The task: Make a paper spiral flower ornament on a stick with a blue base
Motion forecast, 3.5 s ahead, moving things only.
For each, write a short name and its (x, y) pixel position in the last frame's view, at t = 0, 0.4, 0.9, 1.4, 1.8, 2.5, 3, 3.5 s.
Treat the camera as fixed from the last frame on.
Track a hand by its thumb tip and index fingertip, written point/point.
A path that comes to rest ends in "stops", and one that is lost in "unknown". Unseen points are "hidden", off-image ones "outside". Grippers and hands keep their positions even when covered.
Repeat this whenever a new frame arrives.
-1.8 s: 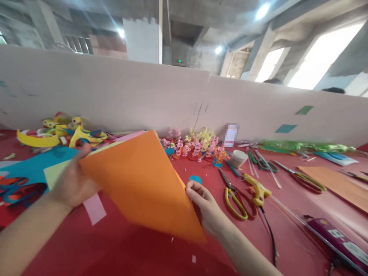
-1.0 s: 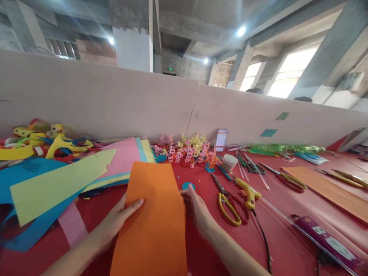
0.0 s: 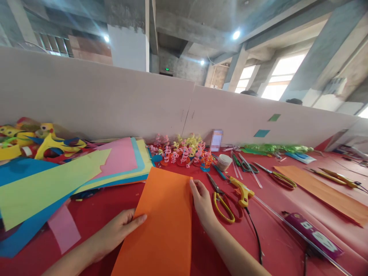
orange paper sheet: (162, 221) (148, 210) (148, 205) (142, 198) (129, 190) (124, 188) (115, 179) (113, 179)
scissors with yellow and red handles: (222, 199) (222, 199) (222, 199) (222, 199) (220, 198) (211, 201) (185, 201) (173, 220)
left hand: (149, 216)/(150, 223) (135, 193)/(139, 193) (134, 194)/(138, 189) (133, 191)/(133, 186) (121, 182)/(122, 176) (116, 181)/(117, 177) (106, 179)/(106, 173) (104, 180)/(103, 174)
right hand: (191, 181)/(189, 187) (185, 186)/(175, 200) (177, 192)/(178, 201) (174, 194)/(175, 205) (218, 196)/(220, 198) (213, 203)/(216, 205) (185, 196)/(183, 213) (173, 213)/(177, 237)

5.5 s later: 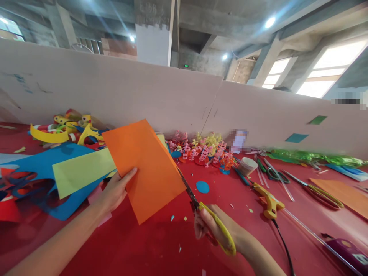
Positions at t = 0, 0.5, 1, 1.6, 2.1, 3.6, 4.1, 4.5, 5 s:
orange paper sheet: (145, 169) (147, 168) (146, 168) (149, 171) (151, 172) (156, 175) (157, 178) (157, 177) (158, 181)
left hand: (140, 169)/(138, 161) (144, 171)/(141, 162) (142, 169)/(141, 163) (145, 171)/(144, 164) (146, 173)/(148, 165) (151, 178)/(152, 172) (151, 178)/(151, 173) (149, 177)/(150, 171) (151, 181)/(153, 175)

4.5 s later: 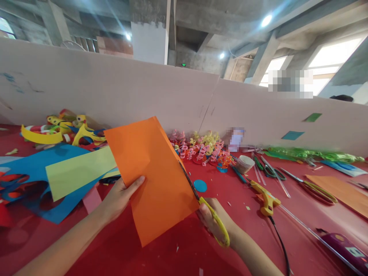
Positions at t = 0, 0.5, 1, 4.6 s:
orange paper sheet: (153, 177) (155, 181) (157, 184) (165, 204)
left hand: (145, 177)/(146, 171) (146, 181)/(149, 175) (148, 183)/(149, 176) (151, 188)/(155, 181)
right hand: (199, 204)/(203, 219) (200, 205)/(203, 222) (201, 203)/(204, 217) (199, 204)/(194, 217)

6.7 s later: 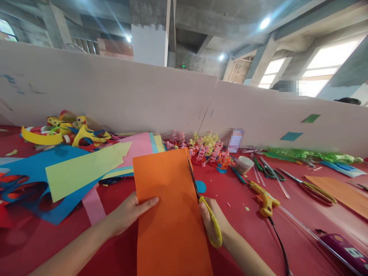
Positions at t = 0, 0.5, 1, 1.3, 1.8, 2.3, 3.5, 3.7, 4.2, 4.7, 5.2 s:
orange paper sheet: (169, 212) (168, 213) (170, 215) (170, 215) (171, 215) (171, 216) (98, 179) (94, 179) (98, 178) stops
scissors with yellow and red handles: (202, 203) (202, 203) (203, 202) (203, 201) (204, 202) (204, 201) (193, 217) (215, 201) (229, 197) stops
narrow orange paper strip: hidden hidden hidden hidden hidden hidden (182, 206) (182, 206) (182, 206) (182, 206) (203, 223)
left hand: (158, 199)/(165, 193) (158, 198)/(165, 193) (161, 203)/(167, 198) (160, 202)/(167, 197) (162, 204)/(169, 198) (162, 205)/(169, 196) (85, 156)/(78, 154) (88, 158)/(62, 141) (170, 172)/(178, 171) (173, 173)/(175, 176) (174, 179)/(175, 181)
right hand: (196, 201)/(195, 213) (195, 198)/(200, 214) (198, 198)/(194, 212) (197, 199)/(194, 213) (199, 198)/(195, 212) (198, 198)/(197, 213) (187, 217)/(198, 236) (208, 195)/(215, 204) (228, 192)/(229, 190) (195, 196)/(191, 193) (189, 197)/(190, 196)

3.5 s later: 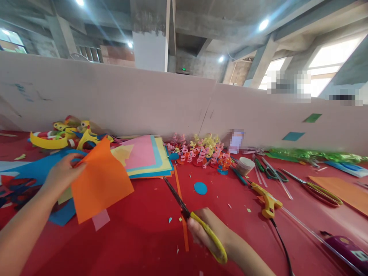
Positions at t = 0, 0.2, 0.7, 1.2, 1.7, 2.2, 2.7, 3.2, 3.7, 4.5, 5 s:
scissors with yellow and red handles: (193, 219) (215, 202) (230, 198) stops
narrow orange paper strip: (182, 205) (182, 205) (182, 205) (182, 205) (202, 224) (190, 227) (186, 231) (189, 235) (181, 235) (166, 233) (165, 234)
thin small stick: hidden hidden hidden hidden hidden (174, 199) (168, 194) (168, 191) (168, 191) (168, 187) (167, 187)
left hand: (89, 159)/(82, 158) (91, 161)/(67, 146) (171, 174)/(179, 173) (174, 175)/(176, 178) (175, 181)/(176, 183) (169, 199)/(171, 202) (169, 195)/(167, 202) (162, 192)/(167, 192) (169, 195)/(166, 191) (170, 192)/(166, 186) (170, 191)/(165, 183)
right hand: (186, 218)/(198, 237) (208, 197)/(216, 206) (228, 194)/(230, 192) (195, 197)/(191, 195) (190, 199)/(191, 197) (181, 198)/(181, 199) (175, 190)/(173, 192) (177, 194)/(174, 196) (169, 192)/(171, 195) (169, 184)/(173, 188) (169, 185)/(173, 187)

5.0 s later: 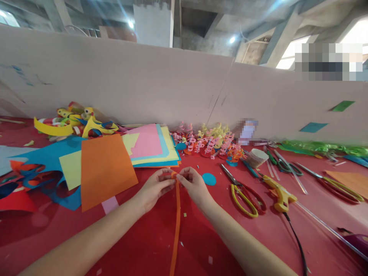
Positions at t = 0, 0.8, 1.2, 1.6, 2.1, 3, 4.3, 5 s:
narrow orange paper strip: (177, 226) (151, 225) (150, 224) (159, 226) (146, 221) (178, 186) stops
left hand: (178, 180)/(172, 173) (176, 178)/(175, 179) (176, 180)/(177, 183) (177, 185)/(178, 187) (177, 184)/(175, 188) (178, 188)/(177, 188) (179, 188)/(178, 191) (178, 184)/(176, 190)
right hand: (177, 175)/(181, 176) (176, 182)/(176, 177) (177, 180)/(177, 177) (178, 180)/(177, 179) (178, 180)/(177, 179) (179, 179)/(182, 184) (177, 181)/(180, 183) (179, 179)/(180, 181)

